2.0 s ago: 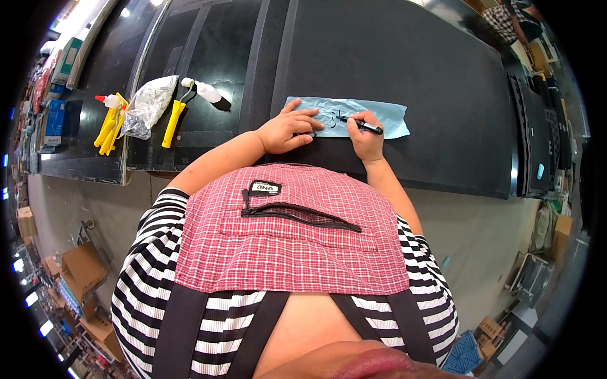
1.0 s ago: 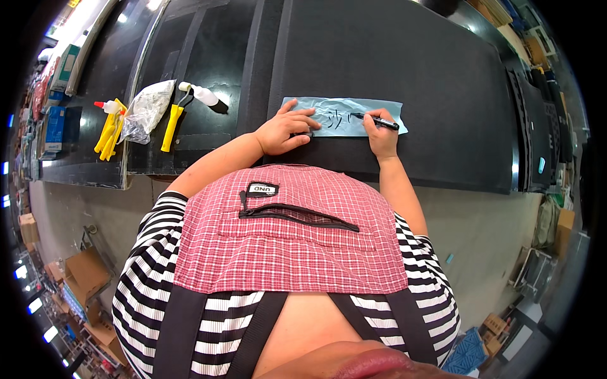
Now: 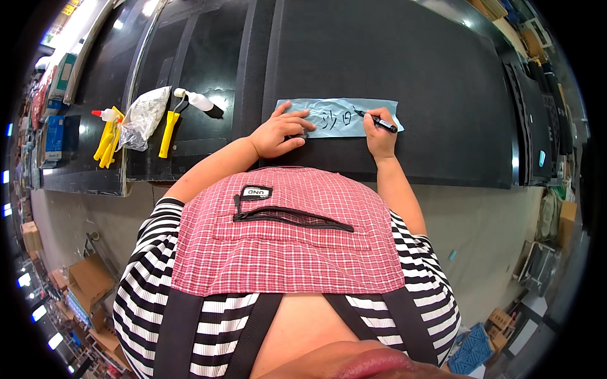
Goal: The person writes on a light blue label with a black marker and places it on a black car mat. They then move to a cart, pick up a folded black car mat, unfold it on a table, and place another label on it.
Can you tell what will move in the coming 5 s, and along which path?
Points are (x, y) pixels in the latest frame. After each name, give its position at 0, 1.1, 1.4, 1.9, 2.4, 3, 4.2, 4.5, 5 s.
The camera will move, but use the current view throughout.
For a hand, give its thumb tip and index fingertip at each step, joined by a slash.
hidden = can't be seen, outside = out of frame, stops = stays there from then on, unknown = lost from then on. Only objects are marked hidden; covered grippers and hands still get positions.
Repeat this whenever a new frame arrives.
black marker: (377, 120) (377, 127) (383, 129) (390, 132) (349, 134) (282, 129) hidden hidden hidden
right hand: (366, 116)/(369, 115) (369, 122)/(371, 123) (373, 122)/(376, 125) (379, 126)/(380, 129) (334, 132)/(335, 135) (295, 117)/(288, 124) (317, 170)/(317, 165) (398, 139)/(400, 139) (405, 115)/(403, 113)

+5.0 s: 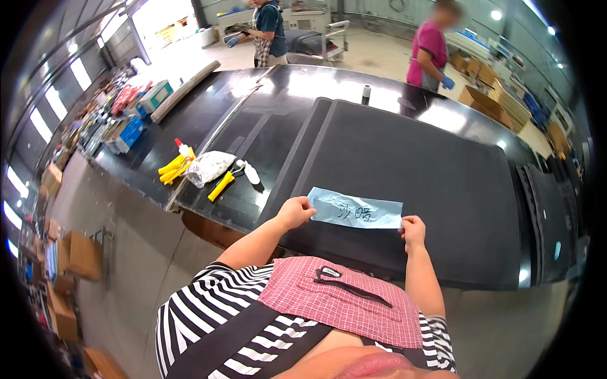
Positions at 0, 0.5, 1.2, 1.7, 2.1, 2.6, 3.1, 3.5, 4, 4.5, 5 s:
light blue label: (355, 211) (400, 250) (406, 267) (396, 256) (392, 251) (392, 251) (392, 252) (391, 253) (392, 252) (392, 251) (381, 246)
left hand: (315, 211)/(309, 213) (356, 240)/(354, 233) (369, 250)/(369, 245) (352, 247)/(351, 244) (348, 247)/(346, 243) (348, 247)/(346, 244) (348, 247)/(346, 243) (348, 248)/(346, 244) (349, 248)/(346, 244) (349, 246)/(347, 242) (337, 243)/(335, 240)
right hand: (404, 222)/(404, 220) (431, 282)/(434, 271) (430, 290)/(430, 285) (426, 276)/(426, 272) (425, 269)/(423, 266) (425, 269)/(423, 267) (424, 270)/(423, 268) (424, 269)/(423, 267) (424, 269)/(423, 267) (425, 268)/(423, 267) (421, 267)/(418, 264)

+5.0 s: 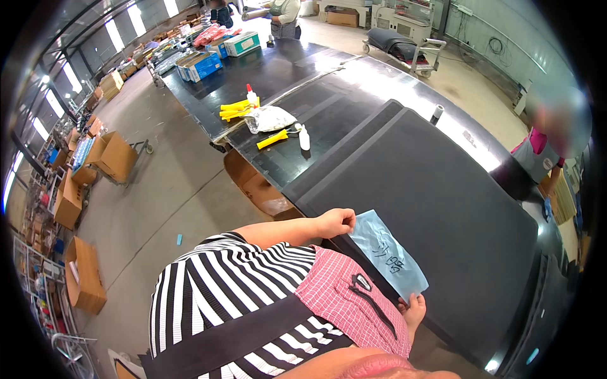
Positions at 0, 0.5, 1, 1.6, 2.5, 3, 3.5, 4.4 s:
light blue label: (388, 255) (378, 245) (368, 229) (367, 216) (356, 178) (356, 178) (358, 178) (354, 181)
left hand: (350, 231)/(350, 227) (338, 225)/(338, 222) (328, 208)/(328, 206) (325, 199)/(326, 197) (309, 173)/(306, 169) (303, 184)/(300, 182) (326, 168)/(322, 161) (323, 168)/(324, 163)
right hand: (413, 294)/(412, 291) (410, 285)/(410, 282) (402, 268)/(405, 264) (402, 258)/(411, 253) (401, 256)/(406, 253) stops

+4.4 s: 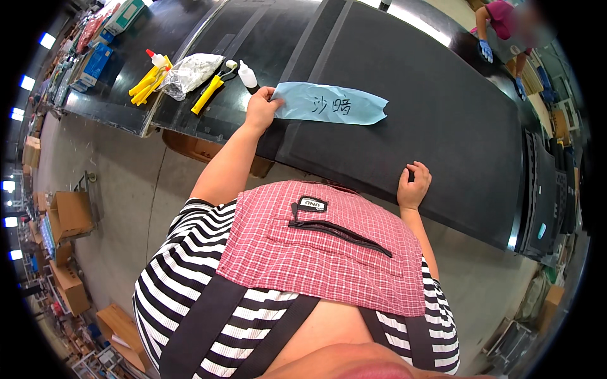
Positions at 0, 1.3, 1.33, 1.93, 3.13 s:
light blue label: (330, 103) (334, 105) (334, 105) (339, 112) (326, 113)
left hand: (283, 100)/(281, 94) (287, 100)/(284, 95) (287, 101)/(284, 95) (302, 108)/(301, 91) (353, 211)/(357, 205)

